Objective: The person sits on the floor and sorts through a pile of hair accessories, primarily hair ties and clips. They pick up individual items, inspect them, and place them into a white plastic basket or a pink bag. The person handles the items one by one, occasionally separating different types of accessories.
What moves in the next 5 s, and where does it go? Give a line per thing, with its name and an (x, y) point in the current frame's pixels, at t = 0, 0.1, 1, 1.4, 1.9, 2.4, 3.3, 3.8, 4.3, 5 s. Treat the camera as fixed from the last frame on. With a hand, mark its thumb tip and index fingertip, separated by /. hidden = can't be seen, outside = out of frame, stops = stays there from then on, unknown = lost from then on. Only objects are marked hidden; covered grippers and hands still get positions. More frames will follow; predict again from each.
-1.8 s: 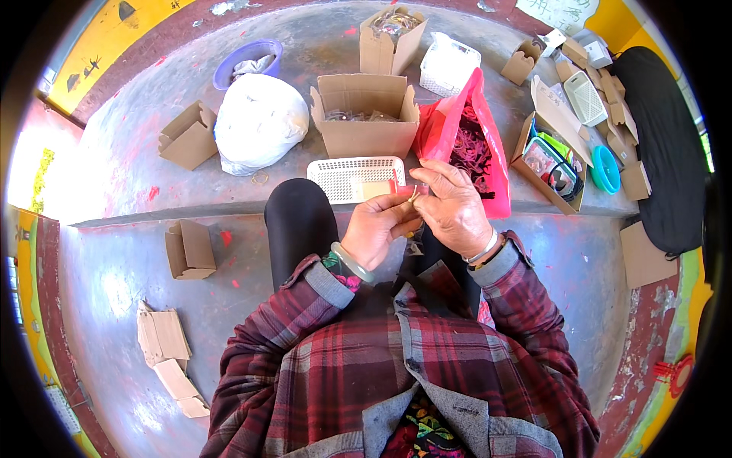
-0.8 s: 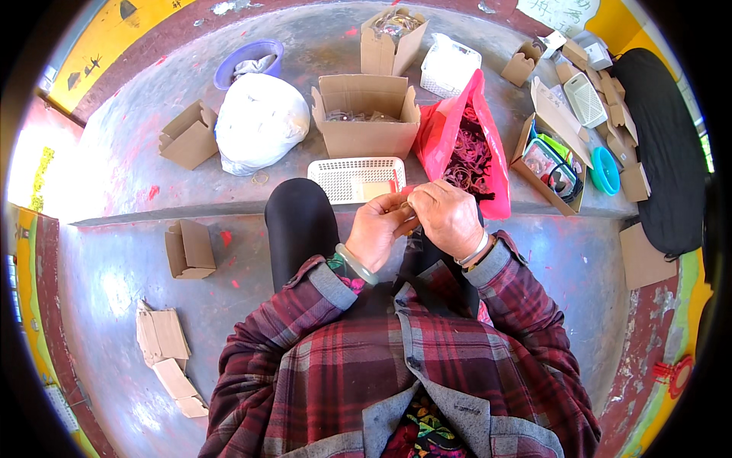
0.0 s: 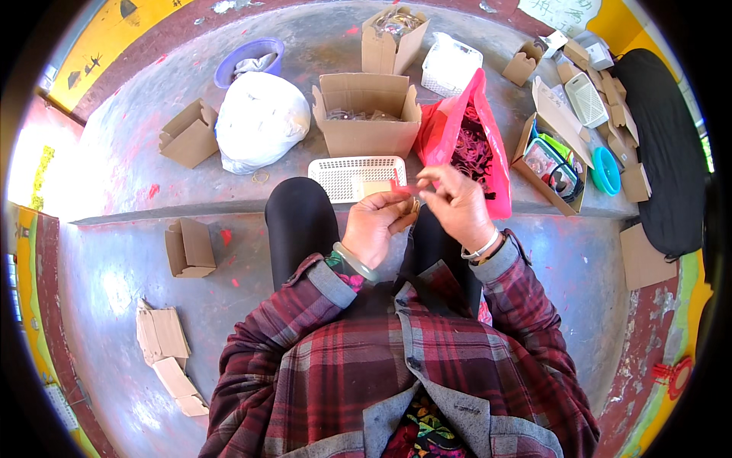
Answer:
small clear packet with amber hair tie: (411, 205) (410, 205) (414, 212) (410, 207) (418, 208) (445, 220) (461, 219) (427, 233) (419, 233) (418, 233)
left hand: (402, 203)/(408, 196) (400, 202)/(406, 196) (397, 197)/(407, 195) (394, 194)/(404, 191) (401, 196)/(412, 193) (435, 208)/(441, 202) (454, 209)/(461, 210) (421, 219)/(433, 217) (414, 221)/(425, 222) (412, 219)/(425, 219)
right hand: (427, 194)/(424, 178) (438, 182)/(438, 171) (424, 197)/(419, 196) (422, 198)/(422, 200) (429, 203)/(433, 206) (456, 212)/(454, 206) (474, 215)/(472, 208) (444, 235)/(442, 220) (427, 242)/(424, 234) (429, 234)/(433, 228)

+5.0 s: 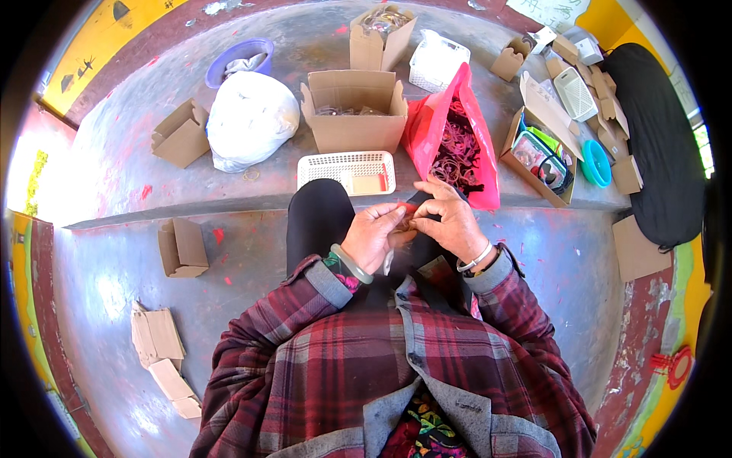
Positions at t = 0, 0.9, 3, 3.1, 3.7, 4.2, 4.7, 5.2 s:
right hand: (417, 224)/(420, 217) (422, 211)/(431, 197) (417, 218)/(414, 209) (416, 218)/(413, 209) (416, 218)/(414, 209) (414, 220)/(413, 209) (413, 218)/(414, 213) (419, 215)/(421, 211)

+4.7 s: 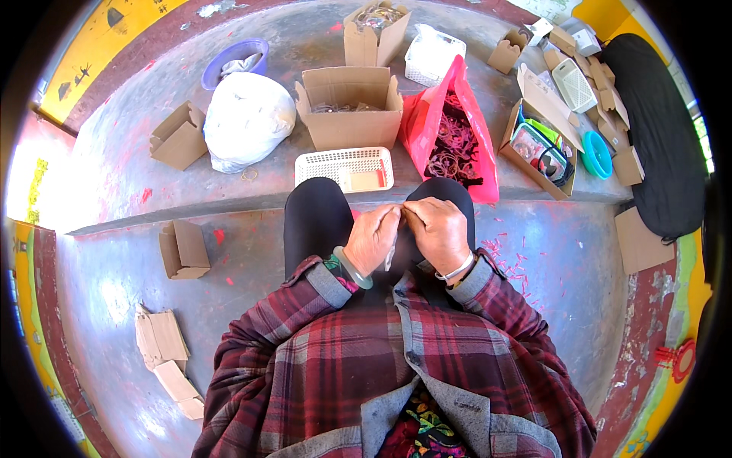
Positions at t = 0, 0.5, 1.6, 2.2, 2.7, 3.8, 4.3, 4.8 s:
left hand: (395, 212)/(402, 212) (403, 214)/(408, 206) (382, 202)/(393, 203) (378, 202)/(390, 203) (379, 197)/(393, 193) (392, 206)/(404, 203) (395, 208)/(407, 207) (386, 204)/(396, 199)
right hand: (409, 214)/(410, 208) (415, 210)/(417, 206) (519, 252)/(519, 249) (521, 274)/(520, 271) (440, 203)/(435, 194) (427, 219)/(418, 205) (420, 224)/(416, 220) (407, 215)/(416, 201)

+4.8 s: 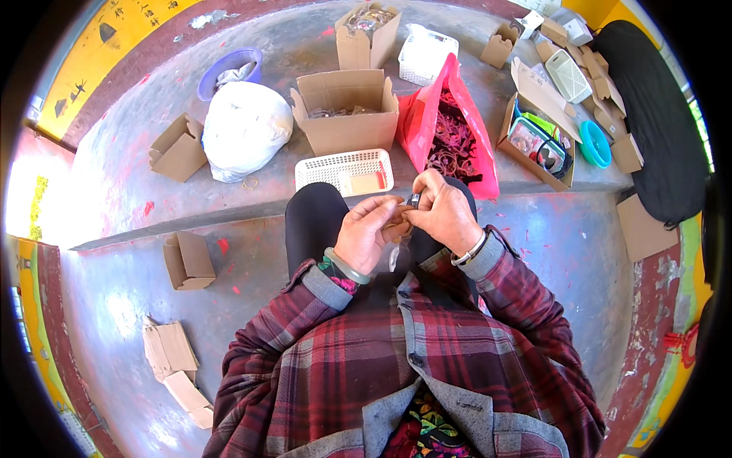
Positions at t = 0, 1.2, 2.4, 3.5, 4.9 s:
small clear packet with amber hair tie: (404, 220) (407, 220) (407, 221) (408, 217) (406, 253)
left hand: (386, 205)/(397, 199) (387, 203)/(399, 201) (386, 202)/(397, 198) (389, 201)/(401, 195) (391, 251)/(391, 246)
right hand: (408, 215)/(416, 201) (414, 208)/(407, 199) (413, 207)/(406, 203) (418, 200)/(413, 200) (410, 245)/(416, 241)

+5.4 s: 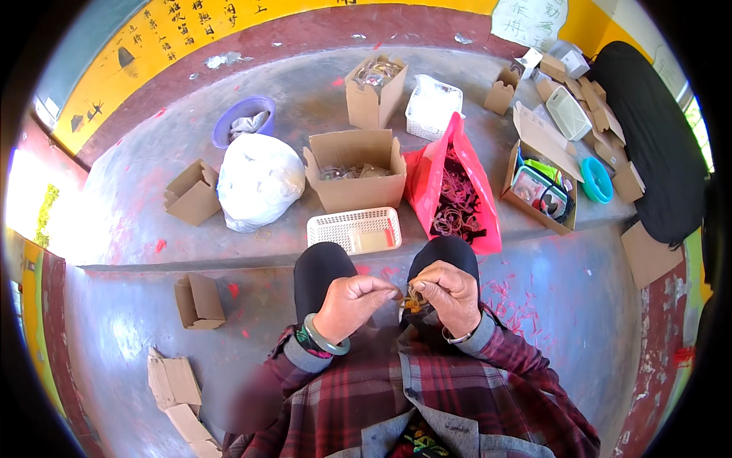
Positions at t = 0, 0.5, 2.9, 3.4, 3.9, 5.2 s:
small clear packet with amber hair tie: (413, 301) (369, 223) hidden hidden hidden hidden
left hand: (389, 294)/(393, 293) (349, 219)/(354, 219) (121, 419)/outside outside outside outside
right hand: (418, 284)/(416, 283) (418, 269)/(414, 264) (377, 242)/(379, 236) (380, 235)/(379, 231) (380, 232)/(380, 230) (381, 237)/(383, 235)

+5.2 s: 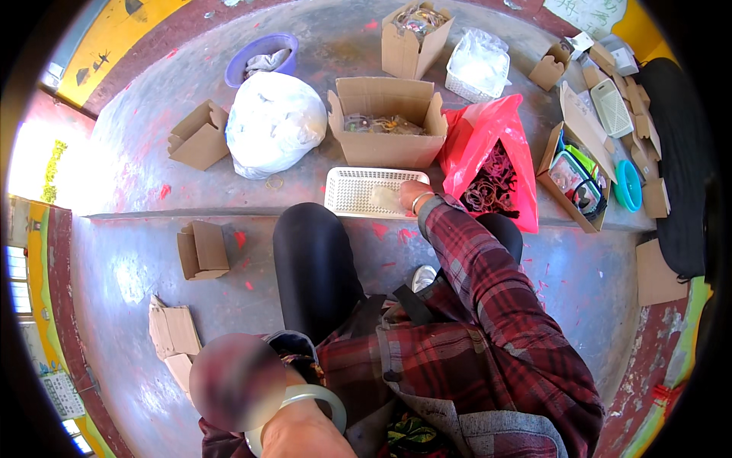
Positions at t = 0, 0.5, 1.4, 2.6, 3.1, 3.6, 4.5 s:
small clear bag with red strip: (387, 197) (387, 198) (395, 204) (408, 204) (412, 205) (416, 200) (420, 196)
right hand: (403, 197)/(405, 194) (403, 190)/(403, 192) (402, 188)/(401, 192) (425, 217)/(421, 216) (424, 225)/(418, 223) (426, 221)/(423, 221) (427, 215)/(429, 215)

